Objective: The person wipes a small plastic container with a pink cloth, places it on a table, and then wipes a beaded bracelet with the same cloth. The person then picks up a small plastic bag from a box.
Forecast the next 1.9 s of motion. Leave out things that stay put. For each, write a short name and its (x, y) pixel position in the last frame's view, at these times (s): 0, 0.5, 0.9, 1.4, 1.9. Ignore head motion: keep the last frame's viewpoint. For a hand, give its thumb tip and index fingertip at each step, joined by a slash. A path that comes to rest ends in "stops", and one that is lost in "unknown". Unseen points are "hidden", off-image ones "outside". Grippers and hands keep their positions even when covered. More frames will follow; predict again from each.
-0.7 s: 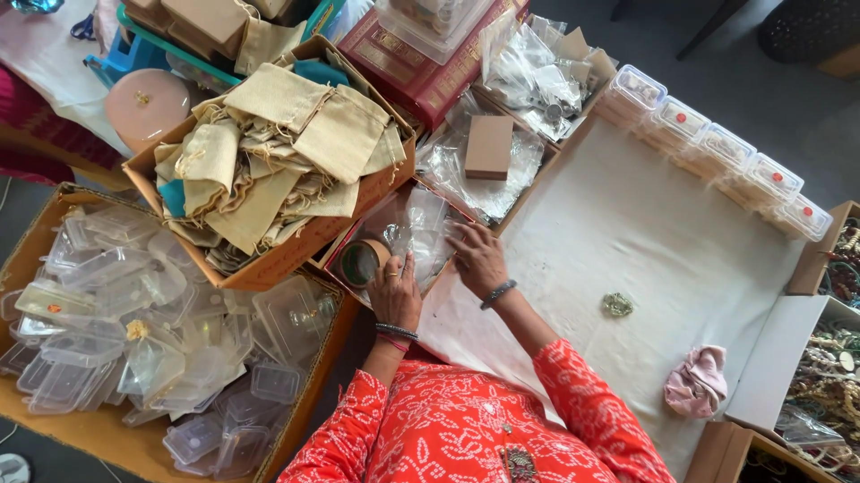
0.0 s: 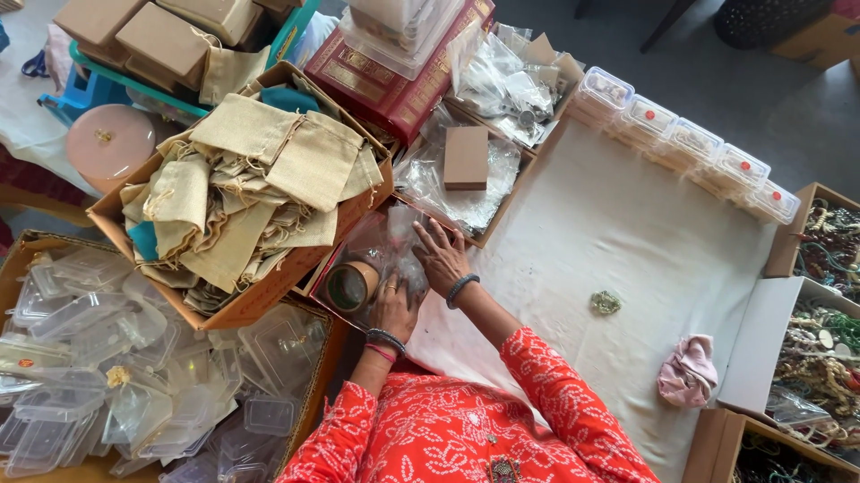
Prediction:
left hand: (420, 289)/(405, 275) (413, 299)/(405, 283) (366, 287)/(352, 277) (371, 286)/(359, 283) (378, 274)/(359, 273)
right hand: (426, 262)/(415, 247) (432, 265)/(429, 248) (434, 276)/(430, 270) (434, 263)/(431, 253) (429, 251)/(434, 224)

